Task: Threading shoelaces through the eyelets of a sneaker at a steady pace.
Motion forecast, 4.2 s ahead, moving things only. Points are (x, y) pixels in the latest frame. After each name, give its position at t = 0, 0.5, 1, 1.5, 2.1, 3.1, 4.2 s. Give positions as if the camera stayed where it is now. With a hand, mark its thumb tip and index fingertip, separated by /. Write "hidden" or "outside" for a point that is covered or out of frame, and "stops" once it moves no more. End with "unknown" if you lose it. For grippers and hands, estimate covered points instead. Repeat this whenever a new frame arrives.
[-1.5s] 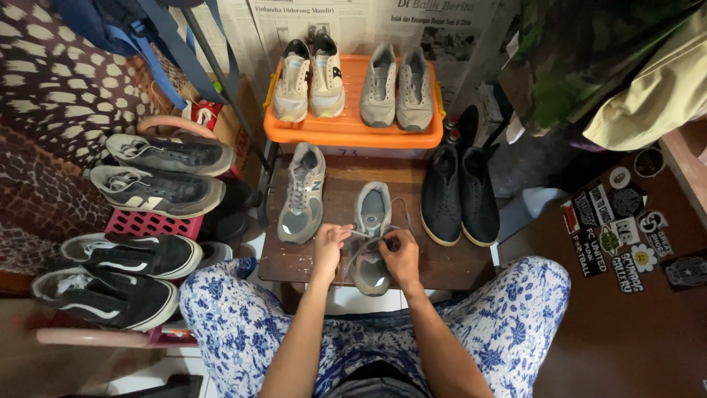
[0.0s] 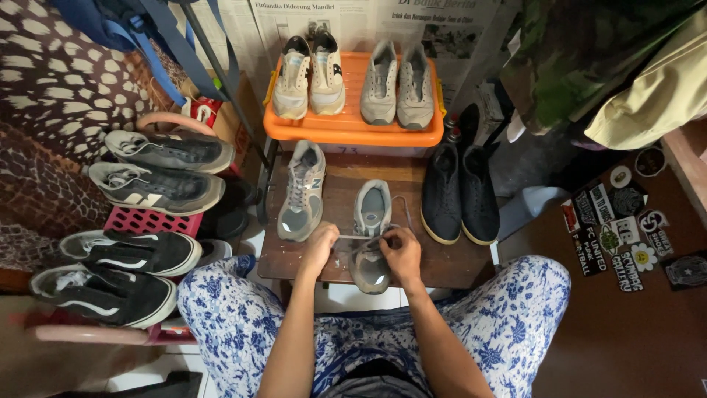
left hand: (336, 235)/(337, 241) (317, 224)/(316, 232) (354, 264)/(348, 242) (343, 258)/(341, 254) (328, 228)/(332, 234) (351, 233)/(347, 236) (363, 250)/(358, 246)
right hand: (381, 240)/(386, 236) (381, 241)/(385, 236) (381, 241)/(385, 236) (380, 240)/(384, 236) (381, 240)/(383, 236) (381, 241)/(381, 218) (377, 244)/(377, 221)

